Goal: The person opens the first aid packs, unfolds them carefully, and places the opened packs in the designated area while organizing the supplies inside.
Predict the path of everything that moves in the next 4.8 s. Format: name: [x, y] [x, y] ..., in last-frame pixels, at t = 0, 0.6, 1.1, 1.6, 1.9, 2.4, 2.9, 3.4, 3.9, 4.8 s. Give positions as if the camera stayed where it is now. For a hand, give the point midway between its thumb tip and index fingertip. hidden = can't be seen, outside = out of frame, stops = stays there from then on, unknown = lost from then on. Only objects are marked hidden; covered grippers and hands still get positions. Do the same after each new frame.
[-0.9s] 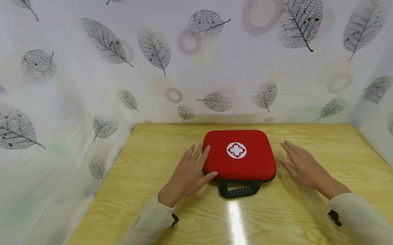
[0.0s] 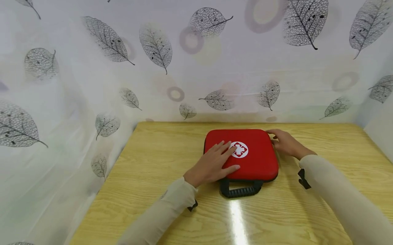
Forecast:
right hand: [267, 137] [264, 136] [265, 136] [265, 137] [265, 136] [267, 135] [268, 136] [271, 140] [275, 144] [280, 161]

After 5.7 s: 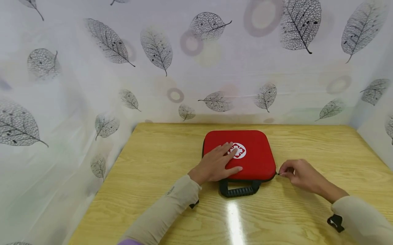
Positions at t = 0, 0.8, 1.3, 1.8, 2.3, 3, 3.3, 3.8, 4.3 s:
red first aid case: [239, 157] [239, 157] [239, 157] [239, 157] [238, 156] [230, 155] [227, 156] [225, 156] [228, 159]
right hand: [281, 175] [279, 182] [277, 185] [275, 186] [276, 183] [272, 169] [270, 162] [266, 154] [262, 147]

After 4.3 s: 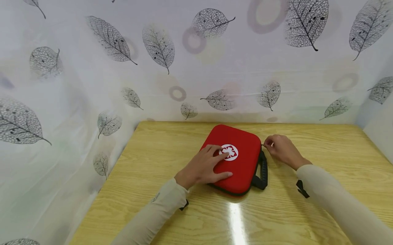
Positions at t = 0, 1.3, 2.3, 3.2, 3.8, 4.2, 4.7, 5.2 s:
right hand: [265, 146] [258, 139] [263, 151] [268, 161] [270, 166] [269, 176] [264, 185] [256, 188]

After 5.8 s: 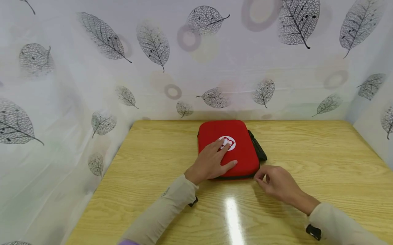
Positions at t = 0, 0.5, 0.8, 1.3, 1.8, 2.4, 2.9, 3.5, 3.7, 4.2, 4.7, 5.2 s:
red first aid case: [229, 150] [226, 152] [225, 154] [224, 155] [225, 156] [227, 157] [227, 157] [227, 157] [227, 157] [228, 157] [227, 157] [224, 155]
left hand: [232, 154] [227, 156] [226, 157] [224, 158] [224, 159] [228, 158] [228, 158] unknown
right hand: [257, 181] [263, 171] [265, 165] [265, 154] [264, 148] [261, 144] [265, 152] [267, 167] [269, 172] [267, 181] [265, 183] [265, 171]

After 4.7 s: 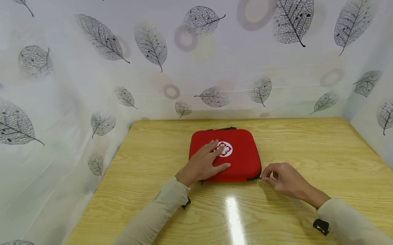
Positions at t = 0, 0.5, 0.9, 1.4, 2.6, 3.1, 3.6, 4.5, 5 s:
left hand: [226, 156] [221, 156] [219, 158] [220, 162] [232, 162] unknown
right hand: [263, 180] [263, 168] [263, 156] [259, 146] [253, 136] [256, 138] [258, 142] [256, 149] [251, 155]

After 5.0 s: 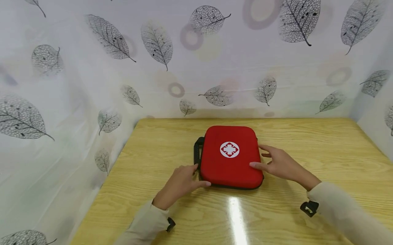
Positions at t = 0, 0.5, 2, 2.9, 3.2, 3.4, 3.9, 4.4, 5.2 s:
red first aid case: [231, 157] [232, 157] [238, 150] [241, 149] [244, 148] [245, 148] [247, 151] stops
left hand: [204, 176] [206, 184] [218, 160] [236, 154] [243, 152] [247, 151] [227, 150] [198, 162] [192, 166]
right hand: [254, 154] [252, 158] [261, 157] [249, 145] [242, 144] [242, 144] [256, 141] [272, 139] [302, 142]

